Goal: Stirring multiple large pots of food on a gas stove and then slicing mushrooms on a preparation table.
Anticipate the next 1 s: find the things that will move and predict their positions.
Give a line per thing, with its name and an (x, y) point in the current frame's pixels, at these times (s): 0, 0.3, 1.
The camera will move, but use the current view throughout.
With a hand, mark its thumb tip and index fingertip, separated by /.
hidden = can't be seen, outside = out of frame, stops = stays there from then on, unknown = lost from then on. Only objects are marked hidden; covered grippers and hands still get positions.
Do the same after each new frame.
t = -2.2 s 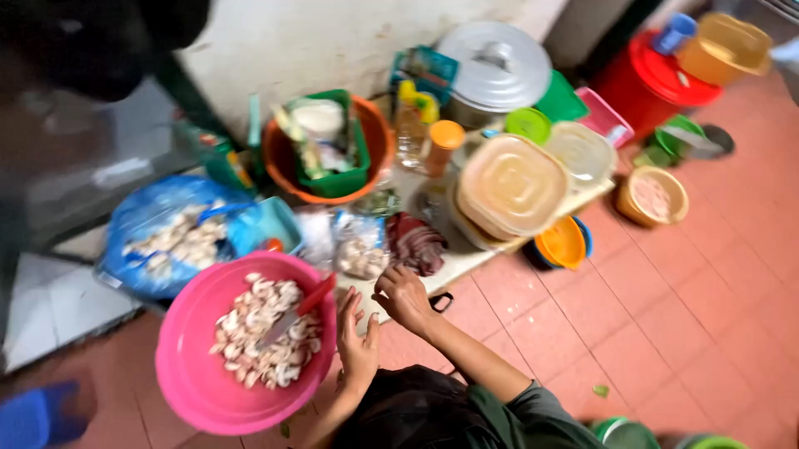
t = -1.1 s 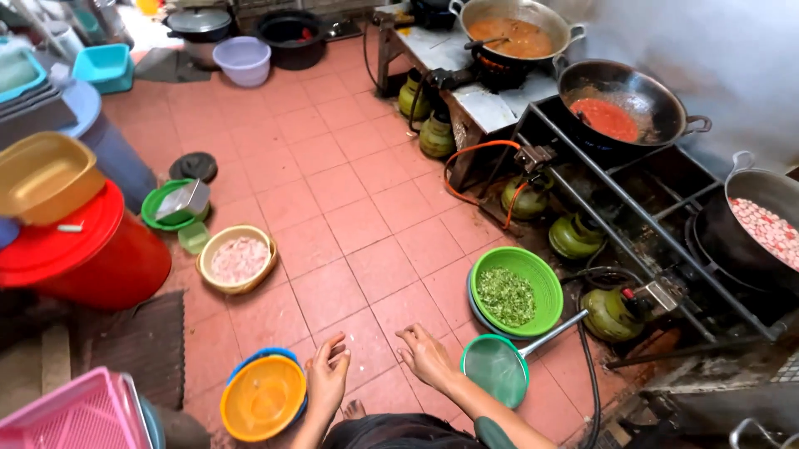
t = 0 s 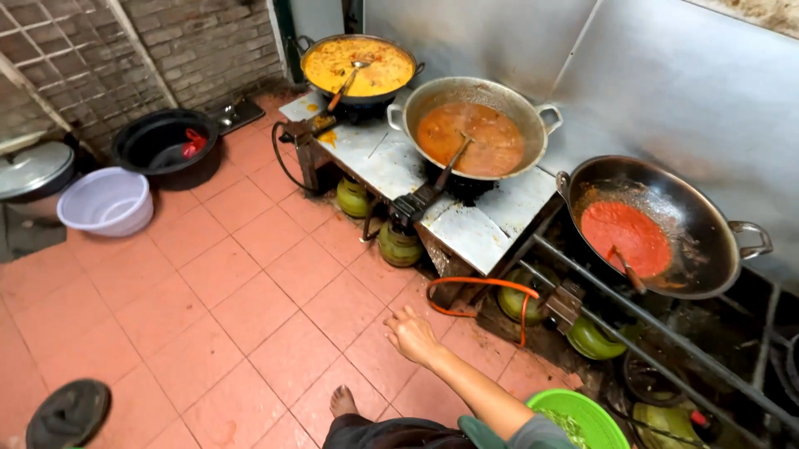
metal spatula with dark handle: (454, 160) (454, 160) (479, 147)
right hand: (388, 336)/(386, 324) (409, 218)/(418, 196) (494, 183)/(494, 165)

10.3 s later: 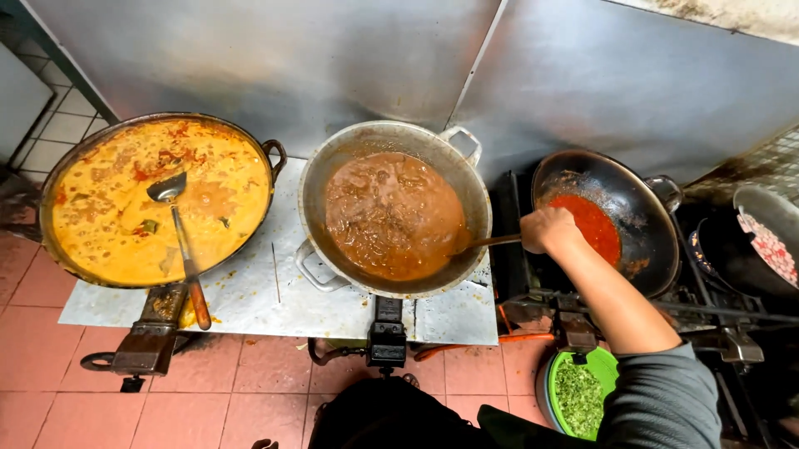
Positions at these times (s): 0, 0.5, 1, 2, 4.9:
metal spatula with dark handle: (492, 241) (446, 217) (436, 215) (465, 246) (505, 198)
right hand: (532, 234)/(534, 233) (465, 232)/(475, 229) (488, 248)/(470, 227) (486, 252)/(491, 250) (526, 206)/(528, 204)

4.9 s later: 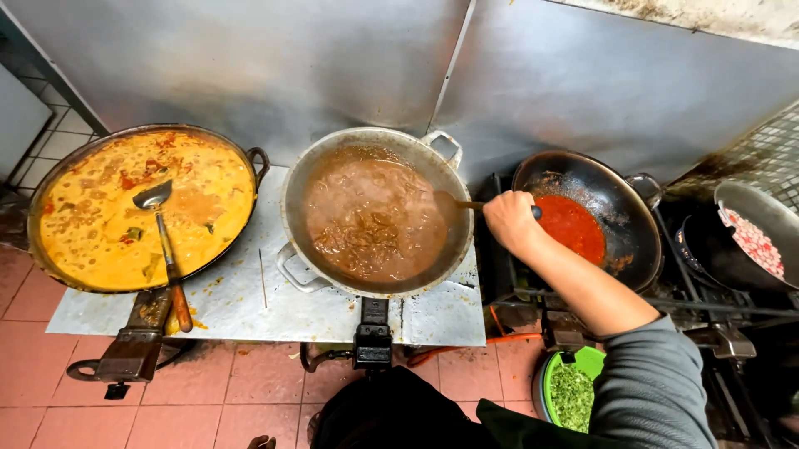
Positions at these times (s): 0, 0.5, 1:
metal spatula with dark handle: (476, 205) (444, 259) (412, 240)
right hand: (496, 211)/(499, 209) (469, 268)/(461, 256) (428, 262)/(430, 249)

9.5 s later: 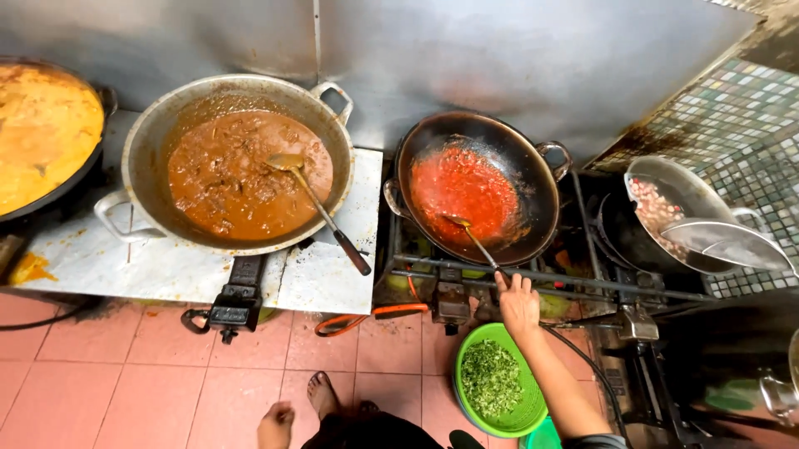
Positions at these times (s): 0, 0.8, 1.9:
metal spatula with brown wooden handle: (482, 248) (192, 372) hidden
left hand: (303, 401)/(299, 393) outside outside
right hand: (509, 292)/(499, 269) outside (16, 182)/(33, 169)

